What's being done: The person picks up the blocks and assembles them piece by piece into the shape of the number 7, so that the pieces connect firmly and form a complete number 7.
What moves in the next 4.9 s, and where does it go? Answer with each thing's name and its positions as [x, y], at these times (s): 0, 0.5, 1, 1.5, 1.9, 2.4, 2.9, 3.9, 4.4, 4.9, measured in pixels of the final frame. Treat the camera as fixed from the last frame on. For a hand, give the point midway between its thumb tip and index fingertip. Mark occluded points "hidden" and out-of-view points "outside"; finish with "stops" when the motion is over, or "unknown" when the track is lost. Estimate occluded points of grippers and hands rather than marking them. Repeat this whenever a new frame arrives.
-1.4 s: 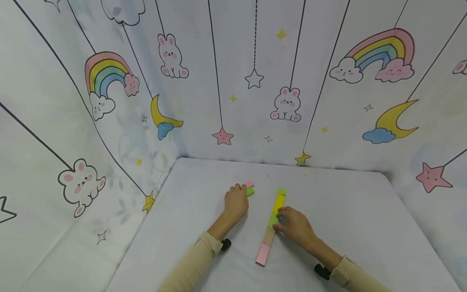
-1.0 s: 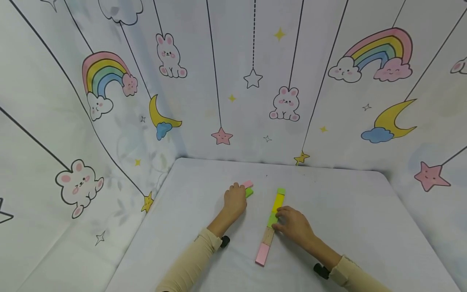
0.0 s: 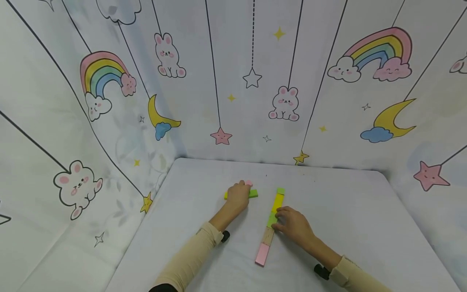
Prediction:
green rectangular block: [252, 194] [255, 192] [259, 191] [261, 192] [264, 192] [266, 192] [268, 191] stops
left hand: [248, 194] [251, 192] [254, 191] [258, 191] [261, 190] [263, 190] [264, 190] [266, 189] stops

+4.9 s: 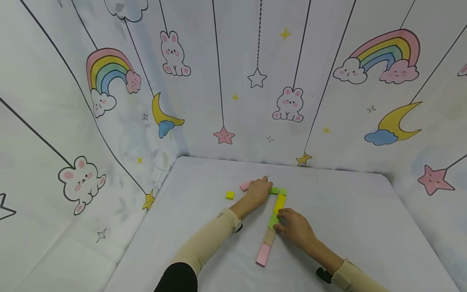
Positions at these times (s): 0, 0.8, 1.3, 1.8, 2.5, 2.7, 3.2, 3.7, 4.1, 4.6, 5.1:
left hand: [271, 188] [272, 189] [271, 189] [272, 189] [270, 188] [270, 188] [261, 184] [250, 184] stops

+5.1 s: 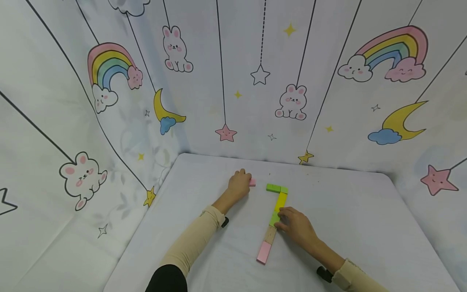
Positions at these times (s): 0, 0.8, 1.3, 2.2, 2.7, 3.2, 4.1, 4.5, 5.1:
pink rectangular block: [252, 182] [253, 184] [253, 184] [257, 185] [258, 185] [259, 185] stops
left hand: [249, 183] [251, 183] [252, 183] [255, 183] [257, 183] [258, 184] stops

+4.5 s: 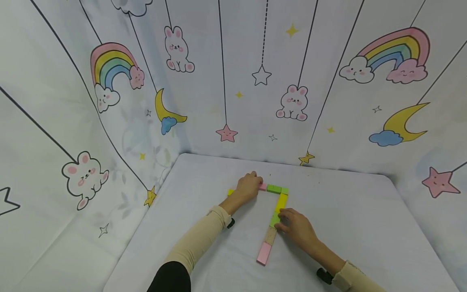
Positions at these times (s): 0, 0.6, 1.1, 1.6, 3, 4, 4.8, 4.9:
left hand: [261, 185] [262, 184] [262, 185] [262, 185] [258, 182] [243, 188] [234, 194] [234, 194]

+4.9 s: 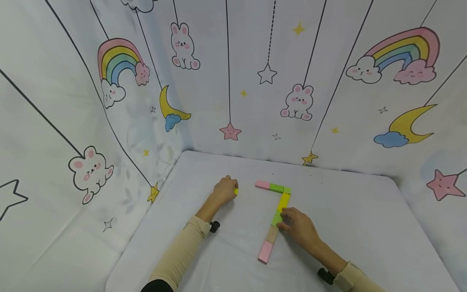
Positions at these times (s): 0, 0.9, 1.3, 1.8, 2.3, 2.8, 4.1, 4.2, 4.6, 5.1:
small yellow cube: [236, 191] [235, 190] [236, 188] [236, 186] [239, 185] [241, 184] [247, 183] stops
left hand: [237, 192] [237, 191] [237, 190] [238, 187] [240, 186] [242, 185] [248, 184] stops

